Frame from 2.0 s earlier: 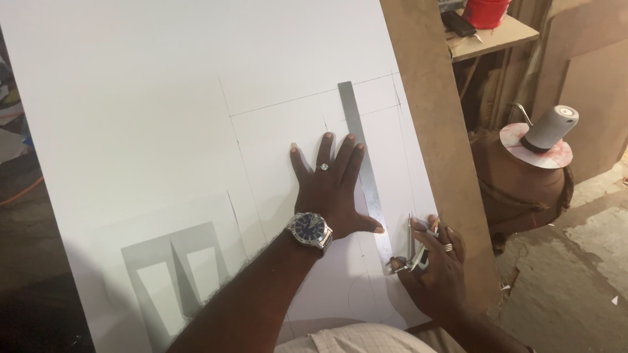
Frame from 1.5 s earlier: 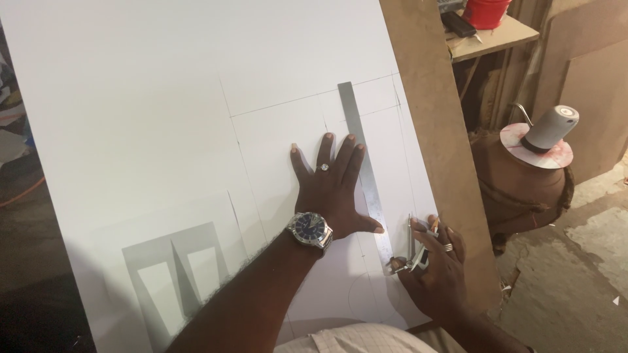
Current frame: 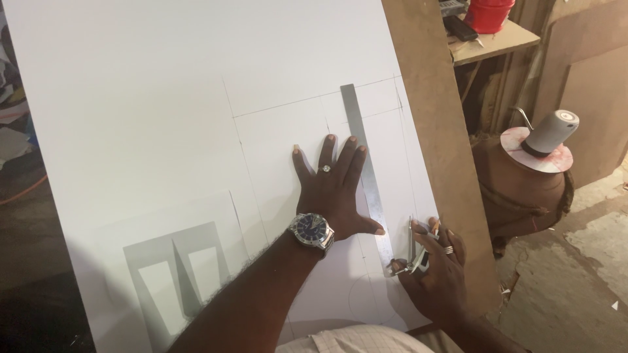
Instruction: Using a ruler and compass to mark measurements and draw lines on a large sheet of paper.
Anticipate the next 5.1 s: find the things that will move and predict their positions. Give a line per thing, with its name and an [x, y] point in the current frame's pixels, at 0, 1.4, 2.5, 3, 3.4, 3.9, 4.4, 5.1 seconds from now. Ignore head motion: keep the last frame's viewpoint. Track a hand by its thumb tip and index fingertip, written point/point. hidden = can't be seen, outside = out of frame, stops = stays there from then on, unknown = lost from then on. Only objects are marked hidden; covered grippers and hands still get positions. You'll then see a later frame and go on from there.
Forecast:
steel ruler: hidden [316, 205] [393, 166] [386, 169] [383, 165] [385, 166] [384, 167] [393, 168]
metal drawing compass with pencil: [418, 253] [418, 251] [435, 249] [422, 252] [422, 254] [423, 254] [420, 254] [431, 253]
right hand: [399, 266]/[418, 235] [402, 262]/[417, 233] [416, 255]/[439, 234] [408, 258]/[429, 237] [405, 263]/[426, 238] [405, 263]/[428, 238] [404, 262]/[425, 240] [413, 261]/[433, 237]

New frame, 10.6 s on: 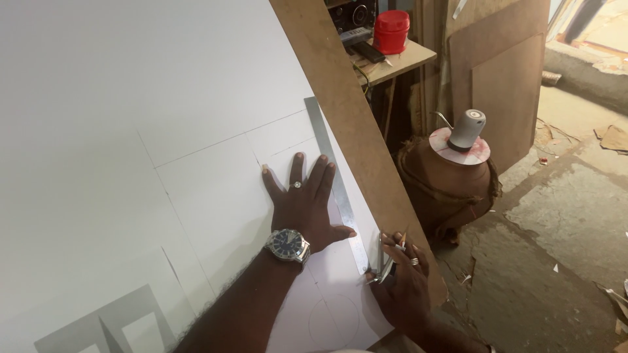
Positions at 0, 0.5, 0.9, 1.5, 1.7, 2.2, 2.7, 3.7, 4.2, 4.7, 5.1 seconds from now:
steel ruler: [339, 190] [307, 188] [245, 220] [248, 229] [242, 234] [240, 223] [234, 193] [232, 202] [241, 205] stops
metal drawing compass with pencil: [387, 261] [387, 261] [389, 261] [387, 261] [385, 262] [386, 252] [375, 223] [371, 235] [380, 246] [377, 245] [368, 235]
left hand: [354, 236]/[327, 164] [321, 241]/[297, 168] [264, 260]/[238, 197] [258, 245]/[257, 212] [254, 243]/[256, 212] [249, 222]/[250, 200] [244, 195]/[260, 169] [253, 201]/[263, 182] [254, 210]/[265, 189] stops
right hand: [370, 273]/[387, 246] [372, 274]/[387, 246] [374, 273]/[389, 246] [373, 274]/[387, 245] [372, 274]/[387, 245] [375, 265]/[388, 236] [364, 235]/[372, 205] [358, 239]/[370, 219] [385, 243]/[385, 229] [378, 239]/[385, 221] [356, 242]/[369, 221]

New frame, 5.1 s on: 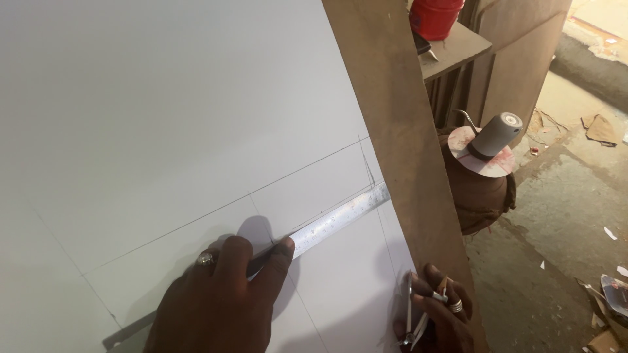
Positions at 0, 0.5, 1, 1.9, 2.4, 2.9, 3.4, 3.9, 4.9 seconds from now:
metal drawing compass with pencil: [418, 316] [415, 318] [457, 305] [439, 187] [442, 190] [436, 187] [437, 188] [436, 190] [448, 186]
right hand: [399, 320]/[420, 296] [432, 305]/[432, 287] outside/[429, 344] [427, 187]/[409, 183] [427, 189]/[408, 188] [424, 187]/[407, 183] [422, 190]/[403, 187] [422, 189]/[405, 186] [430, 186]/[411, 189]

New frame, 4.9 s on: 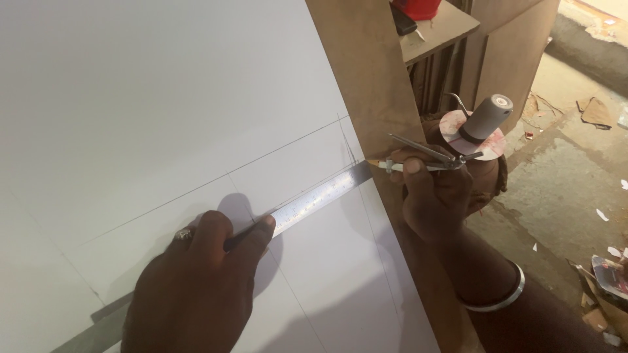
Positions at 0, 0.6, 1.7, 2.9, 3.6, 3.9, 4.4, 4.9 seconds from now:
steel ruler: [226, 254] [308, 241] [366, 222] [369, 217] stops
metal drawing compass with pencil: [427, 160] [438, 223] [425, 296] [420, 294] stops
left hand: [249, 253]/[261, 223] [309, 246]/[310, 216] [379, 278]/[350, 189] [376, 277]/[352, 183] [376, 277]/[352, 181] [376, 276]/[353, 182] [375, 274]/[351, 185] [377, 281]/[352, 180]
right hand: [410, 160]/[393, 165] [430, 218]/[417, 207] [394, 314]/[431, 285] [391, 311]/[425, 281] stops

